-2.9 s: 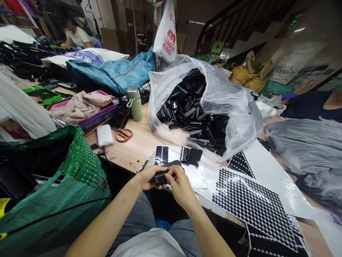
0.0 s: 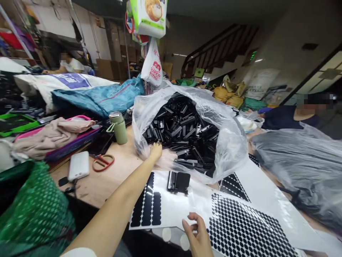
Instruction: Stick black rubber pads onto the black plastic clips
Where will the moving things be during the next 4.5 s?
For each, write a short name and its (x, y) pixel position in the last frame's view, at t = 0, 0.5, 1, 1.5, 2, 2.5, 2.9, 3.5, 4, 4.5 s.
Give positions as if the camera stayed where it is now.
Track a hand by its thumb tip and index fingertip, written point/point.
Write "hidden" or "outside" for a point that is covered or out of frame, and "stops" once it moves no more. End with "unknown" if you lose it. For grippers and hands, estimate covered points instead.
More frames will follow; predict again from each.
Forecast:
black plastic clip: hidden hidden hidden (168, 185) (171, 215) (162, 221) (155, 226) (148, 229) (120, 212) (116, 212)
left hand: (168, 149)/(166, 145) (152, 133)/(150, 129) (150, 135)/(148, 132) (159, 180)/(160, 181) (160, 197)/(165, 205) (164, 201)/(168, 206) (161, 208)/(162, 203) (157, 207)/(162, 202) (126, 201)/(131, 195) (124, 200)/(130, 195)

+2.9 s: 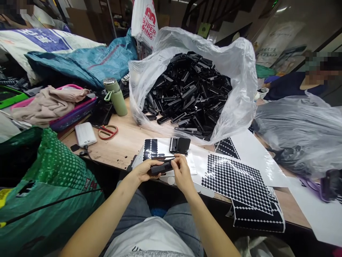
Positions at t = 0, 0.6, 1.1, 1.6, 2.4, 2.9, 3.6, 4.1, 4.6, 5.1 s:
black plastic clip: (161, 168) (157, 169) (132, 163) (130, 163) (129, 170) (131, 170) (125, 150) stops
black plastic clip: hidden hidden hidden hidden hidden hidden (122, 144) (146, 151) (154, 162) (138, 153)
left hand: (163, 163)/(165, 160) (161, 162)/(164, 159) (132, 160)/(137, 156) (131, 160)/(135, 156) (134, 164)/(139, 160) (134, 164)/(140, 160) (124, 147)/(123, 144) (138, 148)/(140, 150) (150, 154)/(151, 157) (132, 149)/(135, 151)
right hand: (175, 161)/(173, 164) (167, 165)/(167, 167) (160, 156)/(161, 155) (161, 154)/(162, 155) (150, 162)/(153, 165) (152, 162)/(154, 165) (205, 170)/(205, 171) (190, 162)/(190, 164) (163, 157)/(162, 162) (162, 156)/(164, 157)

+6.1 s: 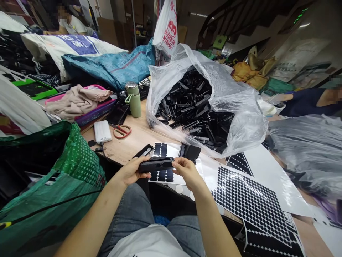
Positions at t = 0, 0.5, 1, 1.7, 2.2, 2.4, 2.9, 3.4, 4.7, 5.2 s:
black plastic clip: (157, 164) (157, 166) (157, 166) (150, 153) (132, 135) stops
black plastic clip: hidden hidden hidden hidden (146, 151) (150, 155) (152, 163) (159, 165) (168, 167) (176, 169)
left hand: (150, 157)/(153, 160) (151, 158)/(153, 161) (151, 158)/(153, 161) (145, 151)/(147, 153) (139, 148)/(143, 148) (143, 152)/(148, 150) (148, 159)/(149, 158) (152, 160)/(155, 159) (161, 162)/(162, 163) (169, 162)/(170, 162)
right hand: (172, 161)/(175, 165) (173, 164)/(176, 168) (173, 164)/(176, 169) (176, 160)/(177, 159) (173, 166)/(173, 165) (172, 166)/(173, 165) (173, 164)/(171, 166) (173, 163)/(175, 167) (192, 168)/(195, 167) (218, 188)/(219, 192)

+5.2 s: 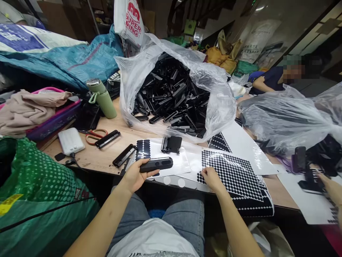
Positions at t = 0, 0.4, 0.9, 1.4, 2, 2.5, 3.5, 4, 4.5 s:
black plastic clip: (124, 156) (124, 156) (124, 156) (124, 156) (101, 145) hidden hidden hidden hidden
black plastic clip: (108, 139) (108, 139) (108, 139) (108, 139) (31, 160) hidden hidden hidden hidden
black plastic clip: (157, 164) (156, 165) (151, 166) (98, 136) (26, 160) hidden hidden hidden hidden
left hand: (149, 160)/(150, 159) (149, 159)/(149, 159) (148, 161)/(152, 160) (109, 144)/(110, 141) (38, 166)/(35, 154) unknown
right hand: (202, 172)/(203, 175) (195, 168)/(195, 170) (161, 162)/(160, 166) (135, 159)/(132, 156) (99, 155)/(100, 154) (18, 191)/outside outside unknown

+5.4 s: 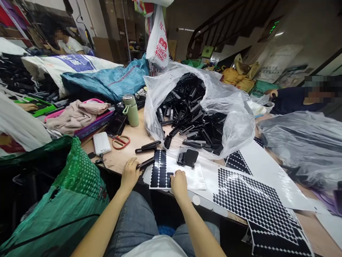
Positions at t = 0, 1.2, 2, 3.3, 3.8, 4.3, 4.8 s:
black plastic clip: (146, 163) (156, 177) (160, 180) (179, 182) (176, 181) hidden hidden
left hand: (141, 165)/(142, 161) (157, 170)/(160, 171) (163, 173)/(167, 176) (181, 177)/(183, 179) (176, 173)/(178, 176) unknown
right hand: (174, 175)/(174, 173) (163, 176)/(163, 181) (166, 179)/(165, 183) (190, 180)/(189, 185) (183, 179)/(185, 180) (173, 176)/(175, 175) (172, 177)/(171, 176)

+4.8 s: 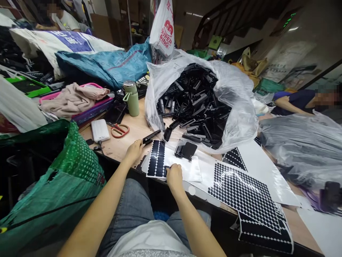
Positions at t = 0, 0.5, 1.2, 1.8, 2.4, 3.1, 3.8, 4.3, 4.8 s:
black plastic clip: (150, 137) (148, 159) (157, 169) (158, 171) (169, 172) (173, 174) (170, 176) (148, 132) hidden
left hand: (144, 145)/(144, 145) (146, 154)/(149, 155) (156, 162)/(157, 167) (158, 163)/(158, 168) (170, 164)/(169, 169) (175, 166)/(174, 172) (176, 167)/(175, 173) (147, 140)/(148, 139) (146, 145)/(147, 136)
right hand: (169, 168)/(169, 167) (170, 165)/(169, 168) (171, 166)/(173, 170) (173, 166)/(174, 170) (211, 185)/(211, 186) (212, 187)/(213, 190) (181, 173)/(180, 178) (178, 167)/(181, 166) (170, 170)/(169, 169)

